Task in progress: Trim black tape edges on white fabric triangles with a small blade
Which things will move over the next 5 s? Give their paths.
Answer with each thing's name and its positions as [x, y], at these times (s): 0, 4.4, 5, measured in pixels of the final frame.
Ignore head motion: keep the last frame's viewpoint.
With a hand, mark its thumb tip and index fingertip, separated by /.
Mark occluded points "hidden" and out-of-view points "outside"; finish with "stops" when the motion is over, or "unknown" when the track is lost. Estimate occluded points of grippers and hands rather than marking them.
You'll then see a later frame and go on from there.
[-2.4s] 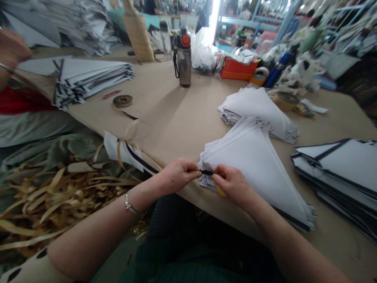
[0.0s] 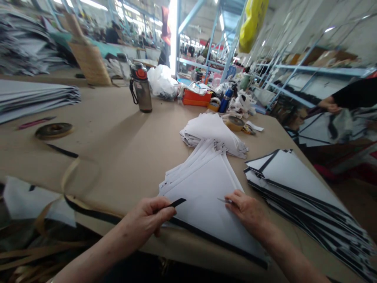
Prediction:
small blade with yellow handle: [226, 201] [223, 150] [223, 150]
long black tape strip: [172, 205] [131, 232] [130, 236]
right hand: [227, 203]/[224, 202] [220, 157]/[222, 156] [220, 157]/[222, 157]

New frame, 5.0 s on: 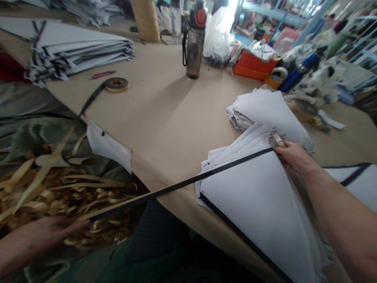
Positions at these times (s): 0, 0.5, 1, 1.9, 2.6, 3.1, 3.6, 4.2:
small blade with yellow handle: [279, 141] [233, 154] [213, 157] hidden [295, 182] [332, 184] outside [300, 226]
long black tape strip: [165, 191] [158, 195] [193, 179] [205, 178] [221, 182] [218, 180] [239, 199] [278, 234]
white fabric triangle: [262, 204] [262, 204] [262, 204] [262, 204] [245, 197] [239, 185] [368, 195] [368, 195]
right hand: [271, 147]/[273, 149] [235, 161]/[235, 164] [215, 164]/[216, 168] [205, 184]/[205, 184] [286, 189]/[286, 189] [328, 190]/[314, 185] outside [288, 237]/[286, 240]

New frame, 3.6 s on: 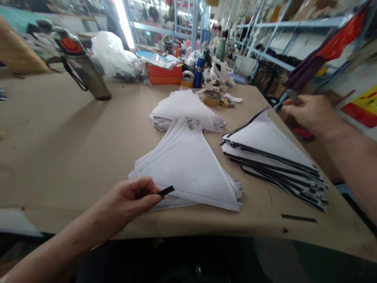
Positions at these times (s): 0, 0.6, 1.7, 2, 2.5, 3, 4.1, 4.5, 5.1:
small blade with yellow handle: [294, 98] [205, 185] [242, 200] [239, 201] [226, 198] [228, 199] [228, 197] [199, 189] [147, 173]
long black tape strip: [164, 192] [191, 200] [198, 198] [197, 197] [196, 198] [163, 190] [127, 182] [118, 179] [106, 176]
right hand: [284, 110]/[282, 113] [198, 198]/[200, 201] [242, 208]/[242, 213] [241, 207]/[243, 211] [225, 204]/[220, 200] [222, 206]/[220, 200] [222, 206]/[222, 200] [191, 208]/[183, 206] [149, 180]/[148, 183]

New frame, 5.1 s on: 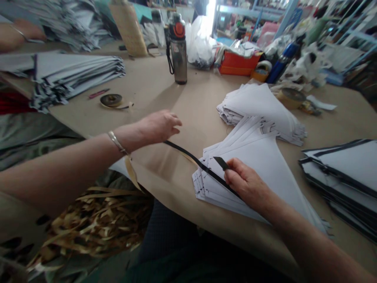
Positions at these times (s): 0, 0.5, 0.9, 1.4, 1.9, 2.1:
small blade with yellow handle: [223, 164] [213, 180] [210, 174] [233, 175] [266, 176] [255, 179]
long black tape strip: [186, 153] [200, 165] [207, 176] [208, 173] [233, 190] [233, 190]
left hand: [185, 139]/[186, 136] [197, 165]/[197, 166] [204, 174]/[203, 180] [209, 177]/[203, 179] [230, 194]/[222, 203] [230, 196]/[222, 206]
right hand: [225, 172]/[220, 174] [213, 177]/[215, 181] [210, 176]/[209, 177] [246, 165]/[242, 160] [251, 184]/[244, 185] [244, 190]/[241, 189]

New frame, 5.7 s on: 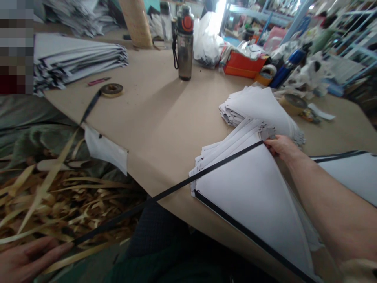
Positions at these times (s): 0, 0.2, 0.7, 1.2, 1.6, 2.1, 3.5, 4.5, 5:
small blade with yellow handle: [270, 137] [271, 137] [231, 151] [202, 158] [203, 178] [210, 169] hidden [359, 256] [330, 245]
long black tape strip: [165, 193] [164, 193] [160, 194] [191, 178] [191, 179] [198, 174] [256, 205] [270, 223] [261, 218]
right hand: [263, 141]/[267, 141] [262, 141]/[266, 140] [230, 160]/[231, 161] [203, 164]/[206, 167] [203, 183]/[205, 187] [219, 177]/[218, 180] unknown

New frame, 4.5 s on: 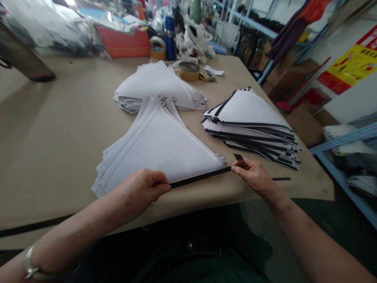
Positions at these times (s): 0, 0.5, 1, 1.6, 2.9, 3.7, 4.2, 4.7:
small blade with yellow handle: [240, 161] [232, 165] [232, 166] [216, 169] [212, 170] [131, 216] [119, 204] [120, 207]
long black tape strip: [186, 182] [183, 182] [183, 182] [155, 189] [84, 210] [29, 224] [85, 214] [106, 207]
left hand: [168, 188]/[162, 198] [166, 186]/[162, 196] [167, 186]/[163, 195] [130, 197]/[128, 205] unknown
right hand: [230, 169]/[230, 170] [227, 170]/[225, 172] [226, 170]/[226, 171] [211, 174]/[210, 171] [207, 178]/[211, 174] [134, 216]/[119, 205] [123, 204]/[126, 210] [123, 208]/[129, 214]

